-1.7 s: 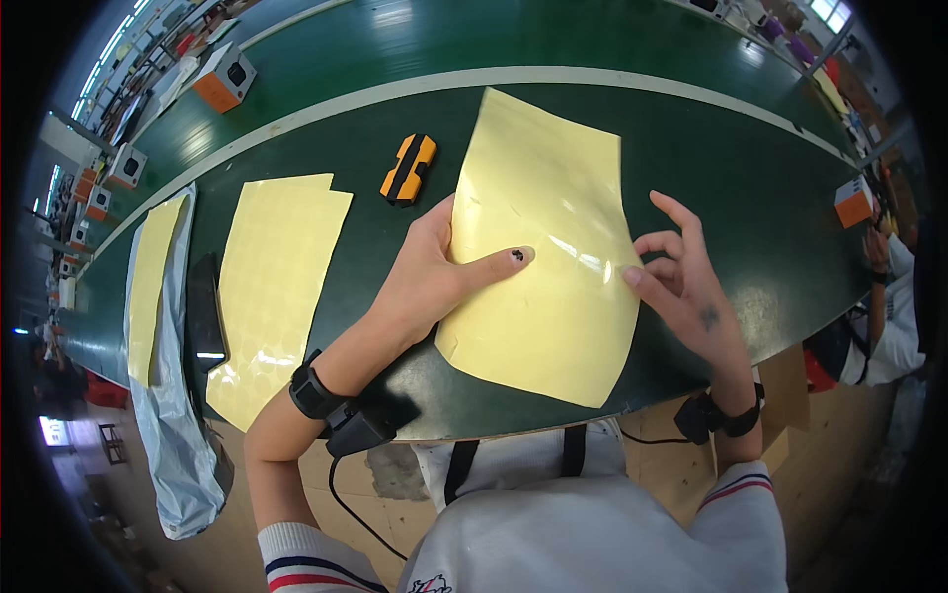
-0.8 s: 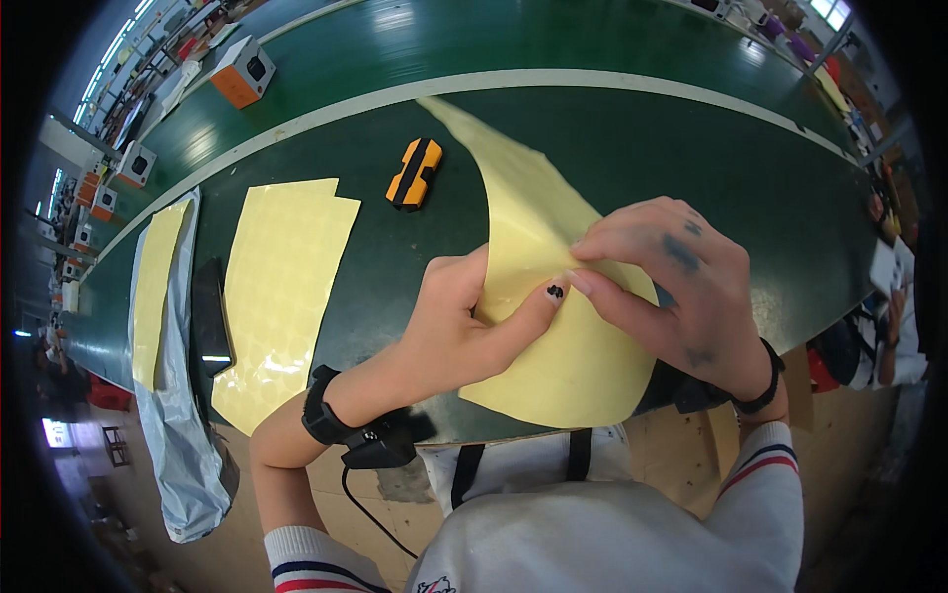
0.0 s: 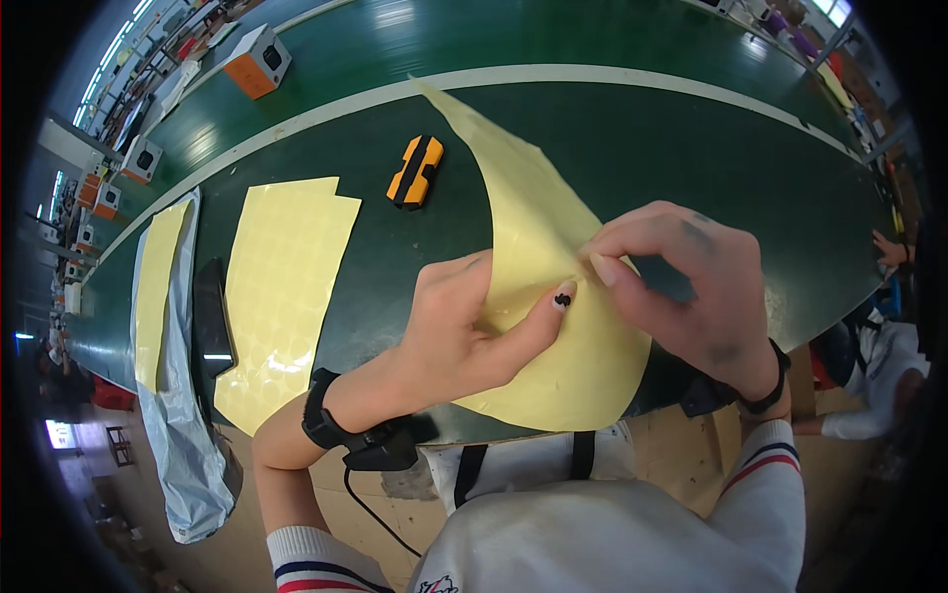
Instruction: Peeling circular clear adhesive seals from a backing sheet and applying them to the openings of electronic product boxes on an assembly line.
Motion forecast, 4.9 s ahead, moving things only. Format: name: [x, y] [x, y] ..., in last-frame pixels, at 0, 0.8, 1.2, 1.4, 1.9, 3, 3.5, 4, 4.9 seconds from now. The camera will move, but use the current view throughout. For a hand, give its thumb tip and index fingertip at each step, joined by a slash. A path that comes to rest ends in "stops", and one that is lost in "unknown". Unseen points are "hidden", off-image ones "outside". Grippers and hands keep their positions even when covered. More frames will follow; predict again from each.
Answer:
yellow seal backing sheet: [551, 274] [560, 254] [577, 218] stops
stack of yellow sheets: [284, 296] [284, 296] [281, 280] [274, 291] [268, 284] stops
white and orange product box: [258, 62] [258, 62] [258, 62] [258, 62] [258, 62] [332, 40] [597, 224] [634, 321] [639, 347]
clear round seal: [584, 259] [611, 192] [606, 224] [599, 227] [606, 231] hidden hidden [655, 150] [624, 220]
left hand: [557, 302]/[558, 271] [529, 238]/[499, 170] [342, 295]/[312, 240] [323, 291]/[294, 250] [287, 106]/[262, 91] [358, 46]/[325, 34] [549, 283]/[543, 195] [608, 371]/[633, 302] [579, 421]/[622, 355]
right hand: [606, 267]/[614, 248] [636, 167]/[617, 178] [631, 195]/[617, 208] [624, 199]/[611, 213] [625, 205]/[615, 218] [651, 172]/[637, 177] [702, 124]/[683, 123] [688, 148]/[672, 148] [655, 212]/[643, 208]

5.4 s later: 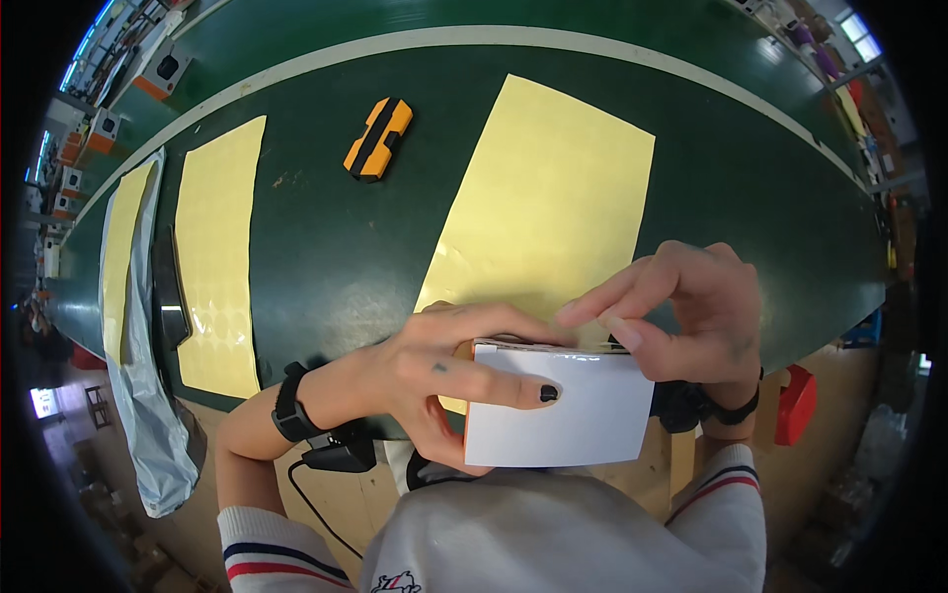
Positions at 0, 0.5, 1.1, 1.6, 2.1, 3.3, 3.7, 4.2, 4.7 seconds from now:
white and orange product box: [558, 405] [560, 405] [559, 383] [707, 302] [871, 244] stops
white and orange product box: [163, 68] [163, 68] [163, 68] [163, 68] [163, 68] [163, 68] [218, 35] outside [646, 382]
left hand: [499, 450]/[543, 405] [497, 452]/[545, 402] [498, 437]/[545, 378] [496, 356]/[508, 255] [492, 349]/[509, 250] [200, 33]/[178, 33] [223, 34]/[201, 24] [314, 10]/outside [410, 195]/[400, 85]
right hand: [614, 330]/[616, 320] [615, 378]/[626, 364] [603, 497]/[618, 449] [704, 359]/[770, 296] [798, 285]/[822, 283] [794, 295]/[804, 289] [795, 306]/[804, 299] [751, 268]/[781, 220] [619, 430]/[698, 307]

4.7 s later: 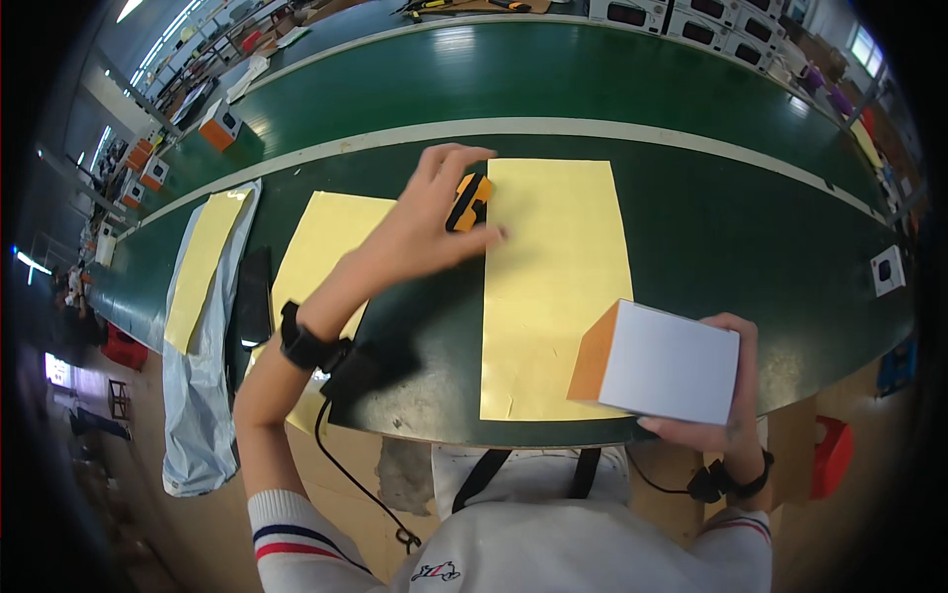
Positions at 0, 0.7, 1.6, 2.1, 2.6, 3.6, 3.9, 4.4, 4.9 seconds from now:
yellow seal backing sheet: [554, 286] [554, 286] [555, 290] [505, 297] [423, 237] [478, 313] [449, 324] [443, 345] [439, 346]
orange and black tool: [470, 203] [302, 181] [289, 197] stops
white and orange product box: [656, 363] [642, 384] [712, 266] [688, 272] [630, 270] [611, 272] [598, 273] stops
left hand: [491, 246]/[487, 166] [304, 200]/[302, 177] [540, 397]/[545, 337] [473, 341]/[410, 288] [388, 297]/[369, 259] [491, 409]/[485, 376] [498, 411]/[495, 384] [504, 417]/[499, 389] [490, 418]/[496, 391]
right hand: [643, 426]/[699, 321] [635, 445]/[689, 339] [709, 299]/[757, 244] [696, 324]/[732, 252] [648, 325]/[669, 234] [552, 383]/[543, 368] [545, 393]/[527, 389] [542, 394]/[520, 396] [536, 395]/[513, 391]

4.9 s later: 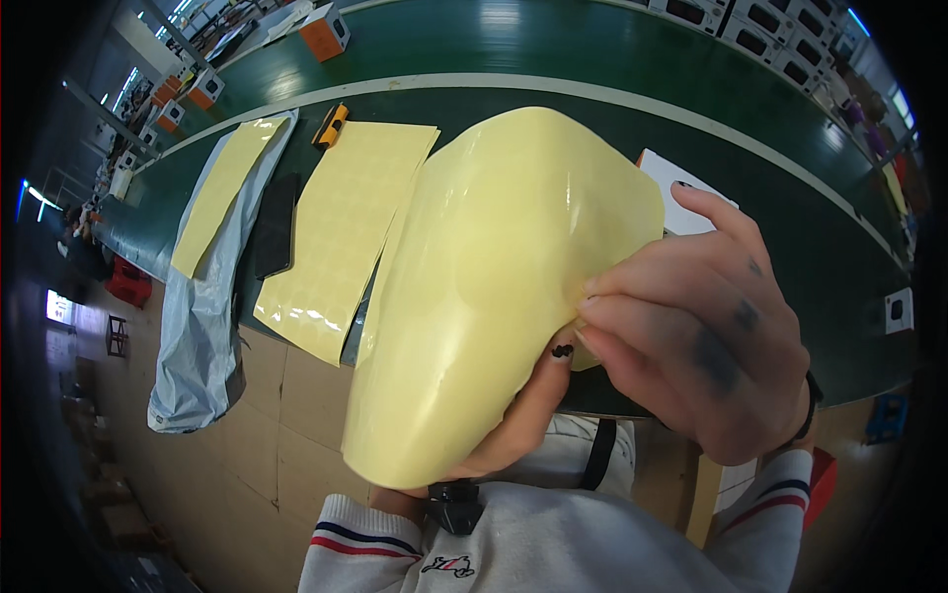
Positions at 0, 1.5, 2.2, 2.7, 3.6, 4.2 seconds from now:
yellow seal backing sheet: [489, 282] [464, 253] [488, 143] [488, 143] [488, 143] [484, 153]
white and orange product box: [681, 196] [681, 196] [690, 201] [681, 208] [676, 210] [818, 264]
clear round seal: hidden [719, 166] [704, 178] [693, 181] hidden hidden
left hand: [536, 367]/[553, 334] [478, 386]/[479, 387] [621, 264]/[669, 198] [644, 275]/[660, 221] [648, 274]/[662, 199] [513, 219]/[506, 123]
right hand: [610, 333]/[603, 314] [746, 174]/[741, 168] [729, 188]/[728, 181] [716, 196]/[718, 190] [738, 318]/[743, 302] [812, 296]/[849, 256]

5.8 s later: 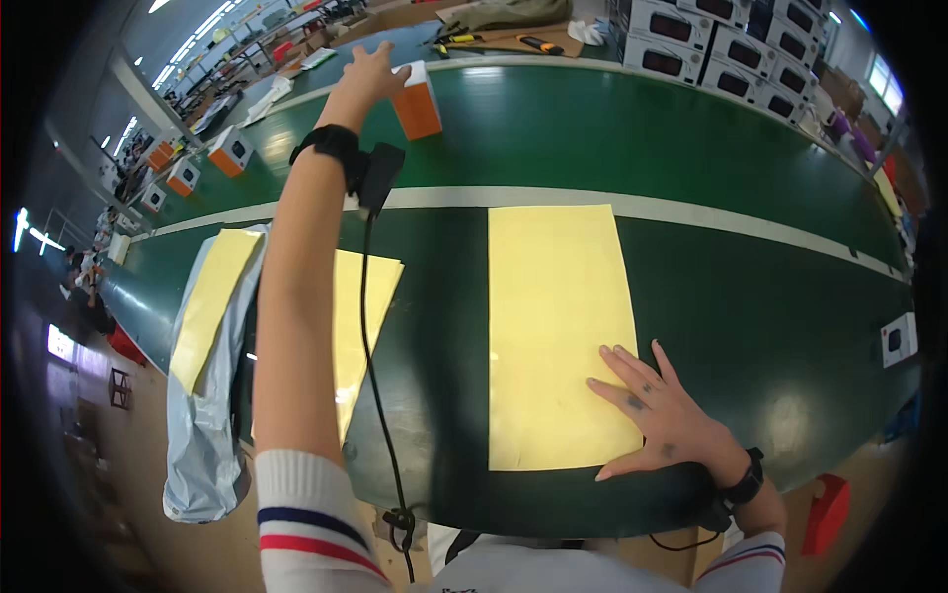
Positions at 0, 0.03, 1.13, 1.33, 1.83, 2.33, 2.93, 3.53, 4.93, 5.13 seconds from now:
yellow seal backing sheet: [560, 338] [570, 337] [653, 385] [621, 428] [601, 454] [587, 444] [588, 445] [602, 444] [571, 452] [571, 452]
white and orange product box: [415, 101] [415, 101] [415, 101] [415, 101] [415, 101] [415, 101] [415, 101] [415, 101] [518, 267] [521, 332]
clear round seal: hidden hidden hidden hidden hidden hidden hidden hidden [628, 326] [616, 293]
left hand: [416, 69]/[396, 41] [429, 75]/[409, 48] [542, 372]/[528, 310] [577, 423]/[586, 408] [564, 486]/[585, 461] [560, 473]/[557, 461] [564, 469]/[555, 461] [576, 460]/[571, 447] [493, 305]/[503, 237] [487, 371]/[512, 305]
right hand: [604, 471]/[599, 386] [608, 471]/[603, 387] [712, 448]/[700, 430] [690, 494]/[674, 483] [602, 489]/[611, 468] [592, 472]/[598, 462] [598, 460]/[593, 447] [608, 445]/[594, 436] [655, 325]/[647, 324] [645, 289]/[637, 289]

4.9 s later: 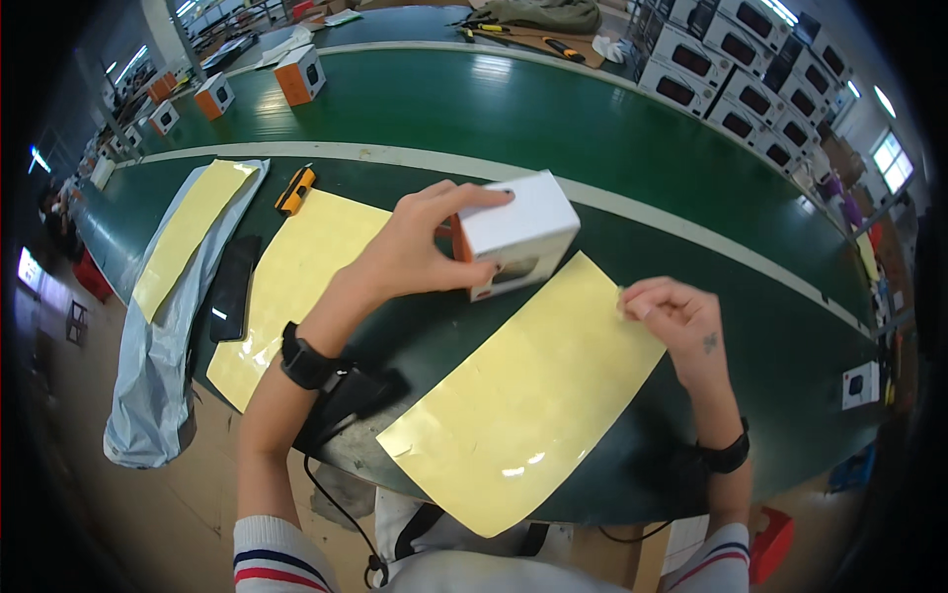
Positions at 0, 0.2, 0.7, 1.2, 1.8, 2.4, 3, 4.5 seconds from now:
yellow seal backing sheet: [526, 397] [526, 397] [526, 397] [526, 397] [526, 397] [551, 433] [543, 442] [569, 380]
white and orange product box: [514, 233] [514, 292] [516, 293] [516, 291] [514, 295] [531, 238] [799, 347] [848, 415]
clear round seal: [612, 305] [609, 267] [513, 232] [521, 246] [520, 256] hidden hidden hidden
left hand: [484, 267]/[503, 202] [471, 332]/[506, 266] [484, 337]/[513, 278] [484, 336]/[513, 277] [481, 339]/[471, 235] [505, 474]/[547, 431] [480, 483]/[519, 445] [515, 352]/[529, 331]
right hand: [639, 306]/[629, 306] [637, 266]/[629, 265] [540, 226]/[538, 228] [545, 238]/[542, 242] [563, 399]/[566, 353] [556, 289]/[571, 230] [790, 364]/[823, 341] [675, 286]/[683, 279]

